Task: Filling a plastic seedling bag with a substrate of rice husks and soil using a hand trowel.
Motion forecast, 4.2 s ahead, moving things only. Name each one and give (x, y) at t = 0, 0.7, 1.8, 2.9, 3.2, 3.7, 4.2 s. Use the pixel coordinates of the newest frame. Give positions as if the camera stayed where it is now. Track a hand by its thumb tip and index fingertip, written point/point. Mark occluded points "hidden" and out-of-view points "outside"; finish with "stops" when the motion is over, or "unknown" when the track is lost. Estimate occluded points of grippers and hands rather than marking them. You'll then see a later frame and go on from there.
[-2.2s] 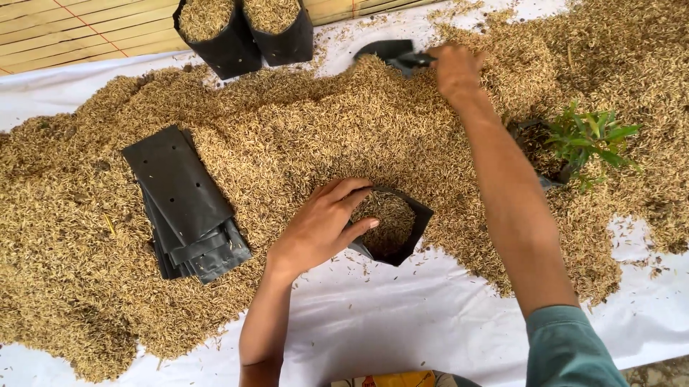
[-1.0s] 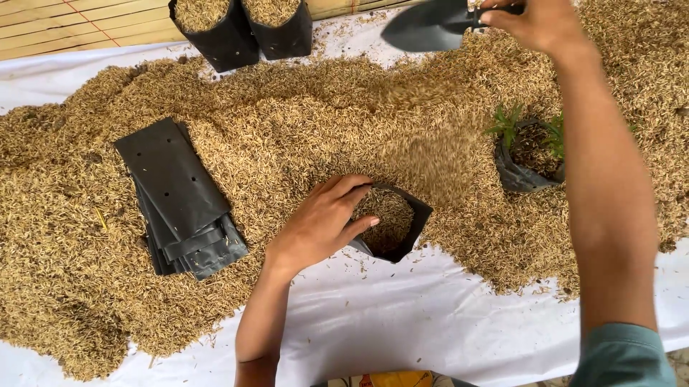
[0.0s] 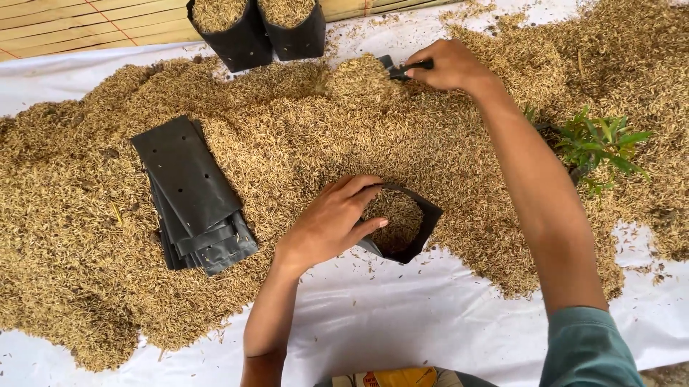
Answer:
black hand trowel: (383, 71) (442, 73) (472, 171) (520, 216) (488, 201) (478, 193) (480, 184)
left hand: (383, 221)/(376, 189) (378, 226)/(373, 189) (356, 244)/(364, 204) (395, 279)/(354, 189) (390, 237)/(344, 186) (399, 257)/(357, 192) (399, 254)/(364, 189)
right hand: (412, 72)/(407, 65) (478, 70)/(467, 57) (505, 159)/(501, 152) (557, 233)/(568, 222) (518, 210)/(524, 203) (510, 204)/(510, 193) (509, 195)/(512, 183)

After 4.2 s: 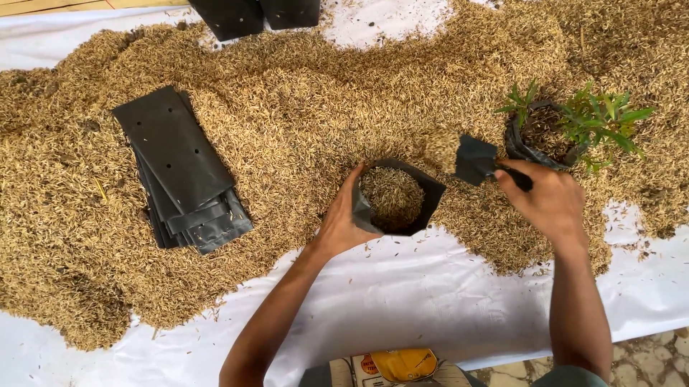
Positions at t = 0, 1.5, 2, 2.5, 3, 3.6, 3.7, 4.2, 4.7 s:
black hand trowel: (476, 161) (474, 155) (481, 161) (470, 169) (478, 174) (485, 192) (475, 188) (445, 190) (474, 214)
left hand: (394, 231)/(360, 163) (390, 232)/(360, 164) (390, 249)/(363, 162) (339, 173)/(385, 149) (379, 193)/(360, 142) (376, 193)/(382, 186) (385, 194)/(380, 190) (388, 182)/(369, 185) (373, 252)/(365, 226)
right hand: (504, 172)/(508, 161) (453, 163)/(448, 165) (463, 167)/(454, 169) (440, 170)/(437, 184) (449, 175)/(452, 193) (460, 195)/(457, 192) (452, 192)/(452, 189) (427, 187)/(422, 190) (454, 215)/(456, 219)

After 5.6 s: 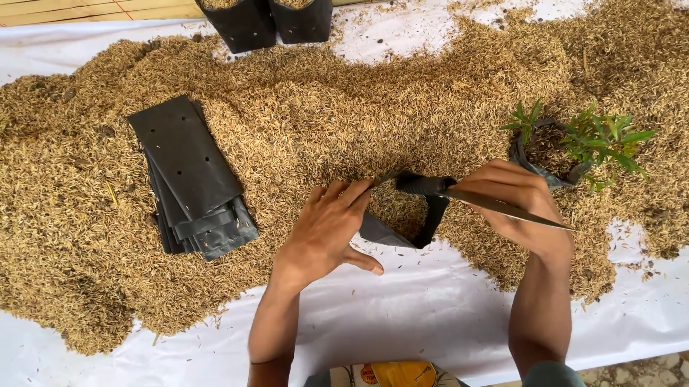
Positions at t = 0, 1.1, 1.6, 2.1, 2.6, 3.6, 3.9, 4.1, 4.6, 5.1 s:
black hand trowel: (474, 200) (463, 245) (475, 230) (556, 176) (489, 132) (472, 181) (466, 173) (459, 170) (487, 192) (494, 186)
left hand: (376, 275)/(366, 188) (354, 235)/(365, 232) (391, 225)/(377, 211) (370, 204)/(363, 187) (370, 207)/(369, 185) (372, 214)/(364, 183) (379, 213)/(371, 201) (388, 248)/(373, 215) (366, 230)/(364, 231) (369, 215)/(362, 197)
right hand: (460, 200)/(452, 193) (438, 239)/(431, 234) (465, 239)/(451, 227) (495, 205)/(500, 166) (499, 161)/(504, 149) (490, 204)/(493, 193) (486, 192)/(484, 186) (476, 185)/(477, 182) (520, 209)/(516, 196) (526, 204)/(533, 191)

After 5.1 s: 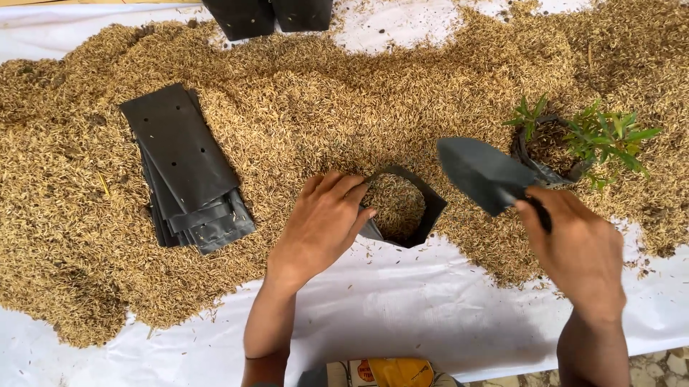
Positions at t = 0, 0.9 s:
black hand trowel: (495, 183) (458, 156)
left hand: (369, 211)/(362, 192) (370, 228)/(369, 207)
right hand: (528, 202)/(535, 189) (474, 169)/(474, 165)

